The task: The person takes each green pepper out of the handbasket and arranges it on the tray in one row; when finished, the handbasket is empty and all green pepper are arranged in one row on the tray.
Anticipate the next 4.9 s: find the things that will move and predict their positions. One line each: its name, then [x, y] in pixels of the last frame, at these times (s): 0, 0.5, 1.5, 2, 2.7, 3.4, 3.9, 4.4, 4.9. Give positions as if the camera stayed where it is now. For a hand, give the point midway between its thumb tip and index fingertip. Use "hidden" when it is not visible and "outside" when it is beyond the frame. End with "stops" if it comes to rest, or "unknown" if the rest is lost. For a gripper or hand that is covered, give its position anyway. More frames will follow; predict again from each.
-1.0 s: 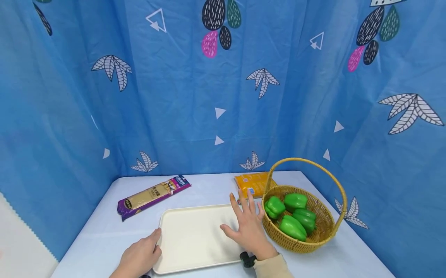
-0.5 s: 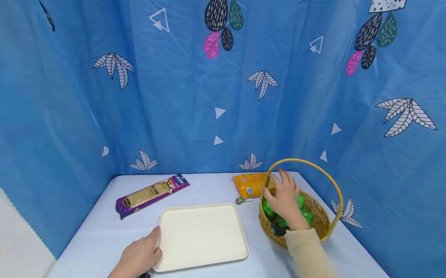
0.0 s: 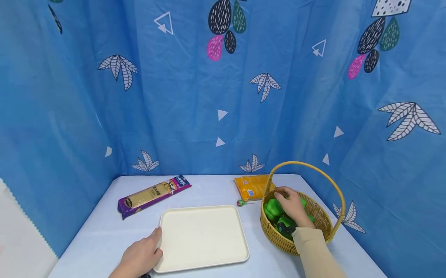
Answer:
green bell pepper: [273, 209] [273, 209] [274, 211] [274, 209] [273, 206] [273, 206] [275, 199] [277, 195] [232, 205]
right hand: [276, 192] [273, 199] [271, 205] [273, 202] [273, 199] [271, 201] [274, 193] [276, 188] [227, 202]

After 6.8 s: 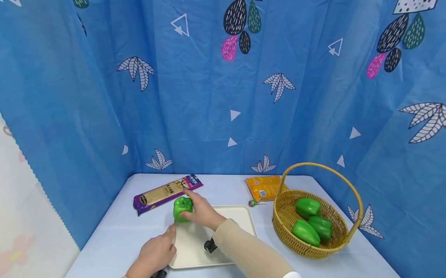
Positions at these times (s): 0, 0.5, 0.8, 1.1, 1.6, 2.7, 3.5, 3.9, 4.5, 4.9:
green bell pepper: [306, 232] [306, 232] [306, 232] [306, 232] [306, 232] [292, 221] [288, 208] stops
right hand: [179, 203] [209, 194] [259, 191] [281, 195] [287, 220] [283, 205] stops

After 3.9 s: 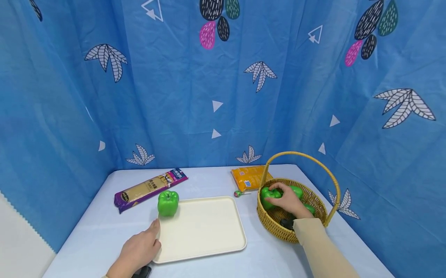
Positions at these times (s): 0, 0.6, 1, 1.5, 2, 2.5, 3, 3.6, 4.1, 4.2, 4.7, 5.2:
green bell pepper: [270, 198] [270, 198] [270, 198] [274, 190] [273, 186] [217, 193] [191, 199] stops
right hand: [268, 196] [268, 198] [268, 197] [272, 189] [271, 184] [214, 190] [186, 198] [183, 197] [184, 196] [184, 197] [190, 193] [246, 179]

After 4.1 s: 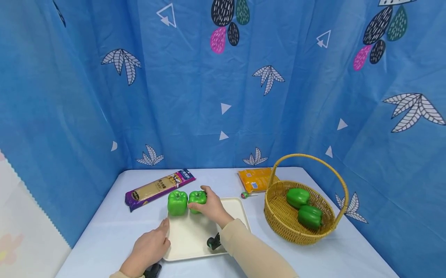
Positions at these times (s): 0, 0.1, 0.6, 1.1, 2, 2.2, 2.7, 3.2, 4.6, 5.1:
green bell pepper: [298, 198] [298, 198] [298, 198] [298, 198] [296, 195] [289, 195] [281, 199] [281, 203] [279, 200] [280, 198]
right hand: [194, 196] [193, 197] [199, 193] [255, 180] [297, 190] [290, 192] [280, 194] [276, 196] [278, 193] [283, 190]

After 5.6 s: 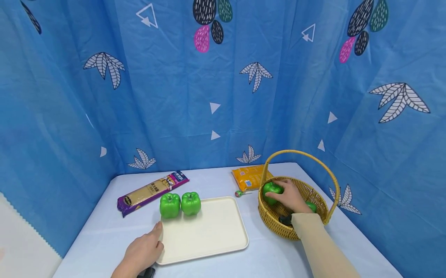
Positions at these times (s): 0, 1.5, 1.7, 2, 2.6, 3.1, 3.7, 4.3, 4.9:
green bell pepper: [272, 193] [272, 192] [272, 192] [272, 192] [273, 189] [268, 184] [219, 200] [211, 203] [211, 202]
right hand: [271, 188] [271, 190] [272, 190] [272, 190] [272, 185] [266, 182] [216, 200] [206, 202] [208, 197]

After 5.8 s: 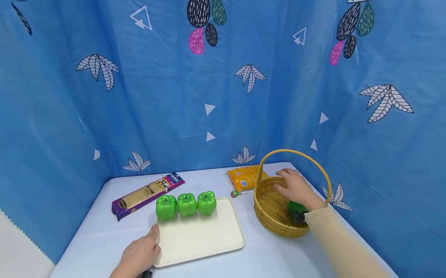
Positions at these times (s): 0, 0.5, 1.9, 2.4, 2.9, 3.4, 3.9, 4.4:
dark green bell pepper: [298, 208] hidden [285, 202] [284, 202] [281, 201] [279, 199] [278, 199] [278, 196]
right hand: [274, 182] [284, 205] [283, 197] [281, 195] [278, 198] [277, 197] [275, 197] [277, 191]

